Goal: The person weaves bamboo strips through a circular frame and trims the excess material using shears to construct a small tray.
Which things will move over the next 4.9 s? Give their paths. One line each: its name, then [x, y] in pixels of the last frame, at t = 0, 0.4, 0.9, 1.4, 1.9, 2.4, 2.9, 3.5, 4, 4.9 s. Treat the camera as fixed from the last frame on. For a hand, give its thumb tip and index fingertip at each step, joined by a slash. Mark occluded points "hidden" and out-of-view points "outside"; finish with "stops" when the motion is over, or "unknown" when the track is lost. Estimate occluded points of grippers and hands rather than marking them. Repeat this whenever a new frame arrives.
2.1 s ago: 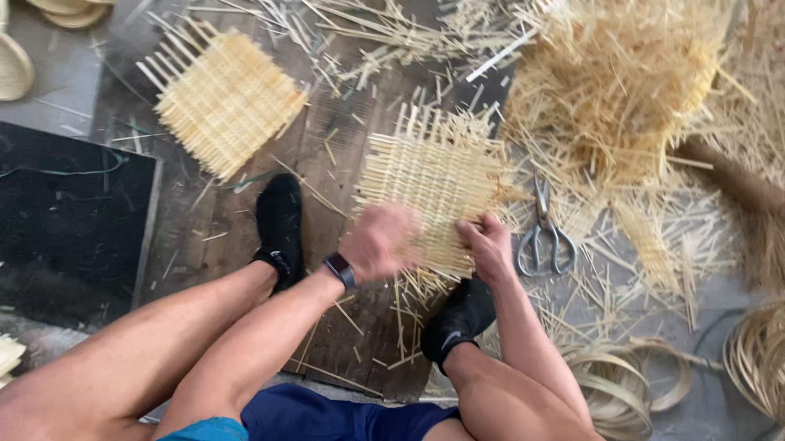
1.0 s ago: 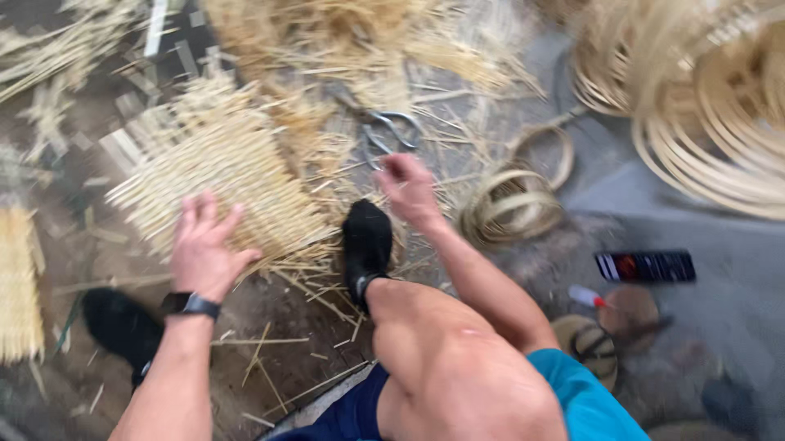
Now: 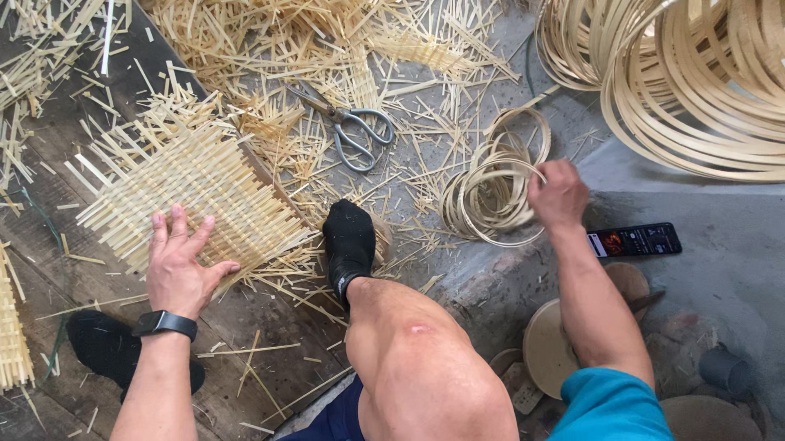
woven bamboo mat: [194, 202] [196, 205] [142, 229] stops
bamboo ring: [503, 202] [497, 170] [313, 181] [229, 270] [228, 308] [109, 224] [162, 243] [175, 219] [206, 224] [213, 222]
left hand: [238, 268]/[212, 218] [242, 268]/[216, 218] [224, 231]/[242, 217] [173, 231]/[186, 226] [43, 237]/[133, 280] outside/[56, 249] [66, 234]/[95, 254] [114, 240]/[123, 242] [164, 248]/[159, 247] [174, 242]/[168, 244]
right hand: [534, 174]/[539, 175] [521, 141]/[535, 151] [309, 142]/[336, 148] [185, 227]/[170, 210] [143, 276]/[112, 262] [163, 161]/[156, 176] [175, 157]/[185, 188] [213, 186]/[214, 174] [241, 189]/[243, 181] [241, 188]/[248, 181]

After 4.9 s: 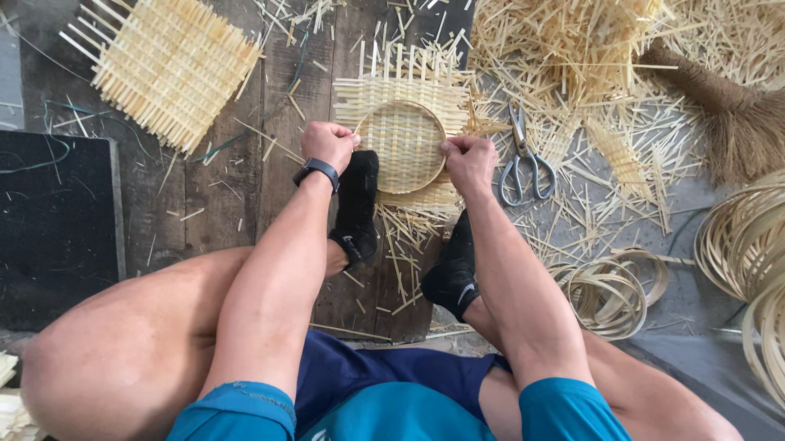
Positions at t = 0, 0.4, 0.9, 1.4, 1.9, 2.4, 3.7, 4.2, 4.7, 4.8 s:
woven bamboo mat: [402, 138] [402, 138] [415, 110] [413, 119] [407, 140] [461, 57] [402, 146] [391, 131] stops
metal shears: [524, 159] [524, 159] [524, 159] [524, 159] [524, 159] [524, 159] [499, 187] [506, 180] [479, 186] [486, 197]
round wooden mold with block handle: hidden hidden hidden hidden hidden hidden [406, 159] [402, 136] stops
left hand: [357, 137]/[351, 135] [356, 134]/[350, 130] [402, 97]/[401, 84] [402, 91]/[404, 95] [413, 84]/[407, 92] [454, 87]/[451, 85] [434, 182]/[418, 133] [431, 148]/[385, 101] [424, 157]/[375, 107] [421, 158]/[372, 108]
right hand: [445, 141]/[451, 140] [444, 140]/[449, 138] [369, 188]/[380, 127] [395, 152]/[396, 119] [426, 99]/[420, 102] [640, 130]/[638, 139] [498, 211]/[519, 194] [489, 192]/[492, 193] [460, 196]/[465, 205] [472, 204]/[483, 214]

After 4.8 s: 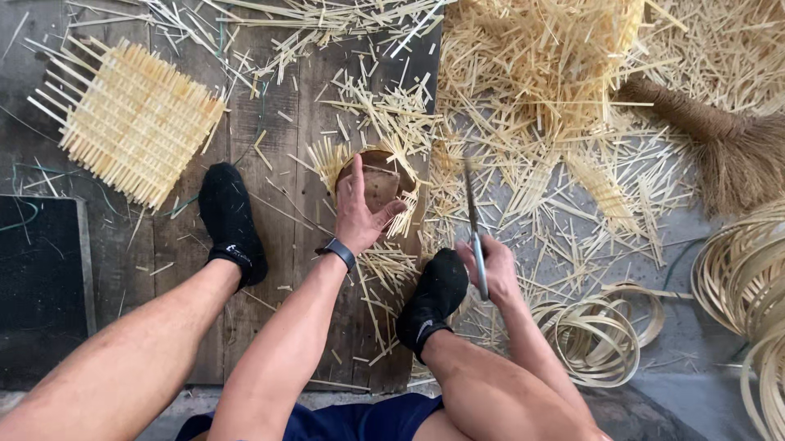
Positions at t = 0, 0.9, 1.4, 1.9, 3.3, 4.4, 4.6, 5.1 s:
woven bamboo mat: [363, 181] [385, 187] [387, 184] [388, 189] [397, 196] [396, 211] [394, 208] [395, 188]
metal shears: [475, 235] [459, 212] [472, 212] [467, 208] [462, 197] [450, 209] [460, 204] [468, 270]
round wooden mold with block handle: [375, 184] [395, 194] [389, 196] [385, 197] [389, 203] [390, 209] [385, 206] [382, 190]
left hand: [400, 205]/[350, 155] [413, 218]/[382, 169] [406, 231]/[392, 171] [398, 234]/[403, 189] [399, 236]/[396, 180] [391, 235]/[395, 176] [404, 233]/[377, 174] [407, 193]/[336, 156]
right hand: [455, 248]/[470, 256] [457, 225]/[481, 216] [473, 225]/[489, 213] [469, 216]/[484, 207] [465, 203]/[476, 200] [457, 218]/[475, 201] [466, 211]/[479, 213] [469, 286]/[478, 277]

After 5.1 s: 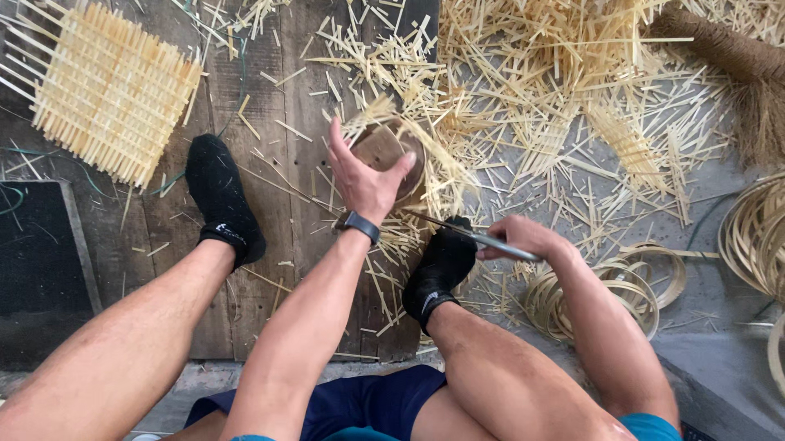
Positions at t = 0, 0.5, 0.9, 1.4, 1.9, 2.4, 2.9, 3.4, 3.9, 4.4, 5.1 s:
woven bamboo mat: [399, 153] [392, 150] [400, 166] [398, 170] [393, 172] [402, 188] [408, 186] [406, 185] [395, 182] [426, 168] outside
bamboo ring: hidden hidden hidden hidden [393, 172] [402, 188] [408, 186] [406, 185] [395, 182] [426, 168] outside
metal shears: [481, 238] [488, 207] [475, 190] [488, 176] [508, 165] [534, 163] stops
round wooden mold with block handle: [385, 157] [386, 166] [394, 176] [392, 175] [393, 175] [400, 191] [406, 188] [405, 181] [398, 182] [437, 203] [442, 223]
left hand: [413, 159]/[333, 121] [412, 189]/[355, 138] [412, 204]/[373, 145] [400, 212]/[388, 140] [393, 208]/[394, 136] [400, 142]/[394, 140] [367, 162]/[361, 157] [366, 179]/[367, 175] [369, 197]/[373, 193] [415, 174]/[414, 156] outside
right hand: [483, 254]/[493, 244] [487, 220]/[511, 211] [481, 195]/[495, 184] [487, 179]/[507, 180] [501, 174]/[517, 180] [440, 179]/[443, 174] [442, 202]/[441, 206] [445, 204]/[438, 203] [441, 203]/[434, 206] [431, 206]/[432, 190] [463, 229]/[445, 229]

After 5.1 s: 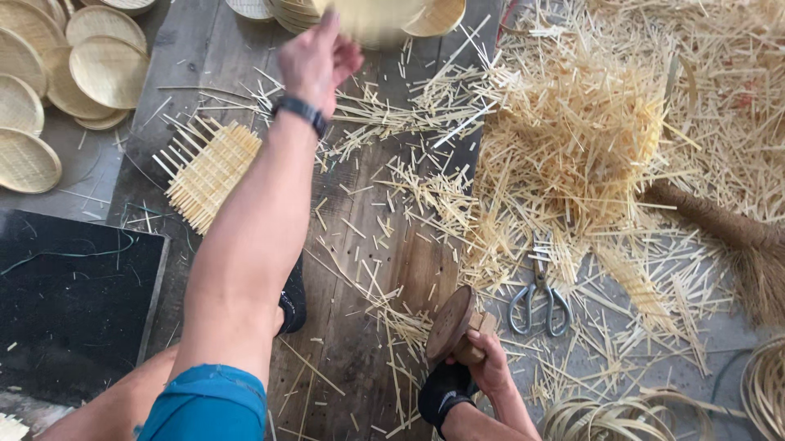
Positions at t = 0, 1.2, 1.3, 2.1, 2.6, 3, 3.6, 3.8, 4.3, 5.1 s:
woven bamboo mat: [215, 174] [231, 173] [230, 169] [414, 256] [407, 252] [410, 244] [412, 247] [410, 242] [416, 260] [416, 260]
bamboo ring: hidden hidden hidden hidden hidden hidden hidden hidden [661, 429] [457, 367]
round wooden mold with block handle: [457, 328] [421, 267] [421, 267] hidden hidden hidden hidden hidden hidden hidden
left hand: [335, 27]/[342, 45] [253, 216]/[238, 203] [243, 207]/[237, 197] [397, 290]/[394, 267] [371, 251]/[359, 231] [389, 280]/[416, 258] [397, 296]/[417, 263] [395, 292]/[414, 259] [419, 275]/[427, 246] [450, 224]/[442, 285]
right hand: [476, 334]/[460, 333] [460, 308]/[449, 306] [462, 306]/[451, 305] [449, 274]/[451, 265] [444, 269]/[448, 264] [445, 264]/[449, 261] [547, 303]/[550, 300] [675, 422]/[692, 417] outside/[617, 440] [448, 297]/[450, 291]

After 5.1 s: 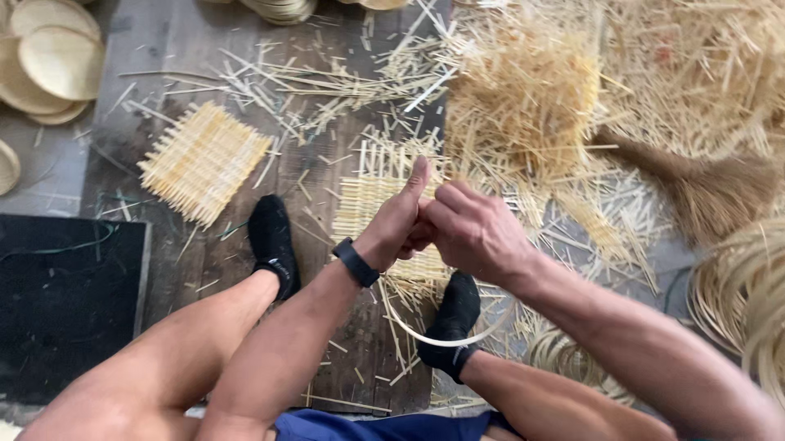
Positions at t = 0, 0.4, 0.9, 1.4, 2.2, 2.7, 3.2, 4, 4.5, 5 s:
woven bamboo mat: [374, 211] [374, 211] [374, 211] [374, 211] [374, 211] [374, 211] [374, 211] [407, 206] [379, 233] [384, 233]
bamboo ring: [444, 288] [422, 243] [400, 216] [387, 211] [386, 233] [393, 233] [397, 224] [402, 228] [384, 234] [386, 235]
left hand: [419, 161]/[420, 220] [393, 172]/[408, 195] [365, 171]/[365, 192] [345, 192]/[346, 198] [350, 222]/[350, 222] [354, 224]/[350, 222] [359, 218]/[353, 215] [391, 195]/[397, 191] [386, 189]/[386, 193] [387, 190]/[388, 194]
right hand: [427, 227]/[429, 220] [421, 198]/[435, 194] [453, 173]/[451, 199] [425, 211]/[429, 206] [421, 222]/[426, 223] [427, 228]/[433, 225] [434, 221]/[439, 216] [366, 262]/[368, 223] [395, 194]/[393, 191] [396, 192]/[399, 191]

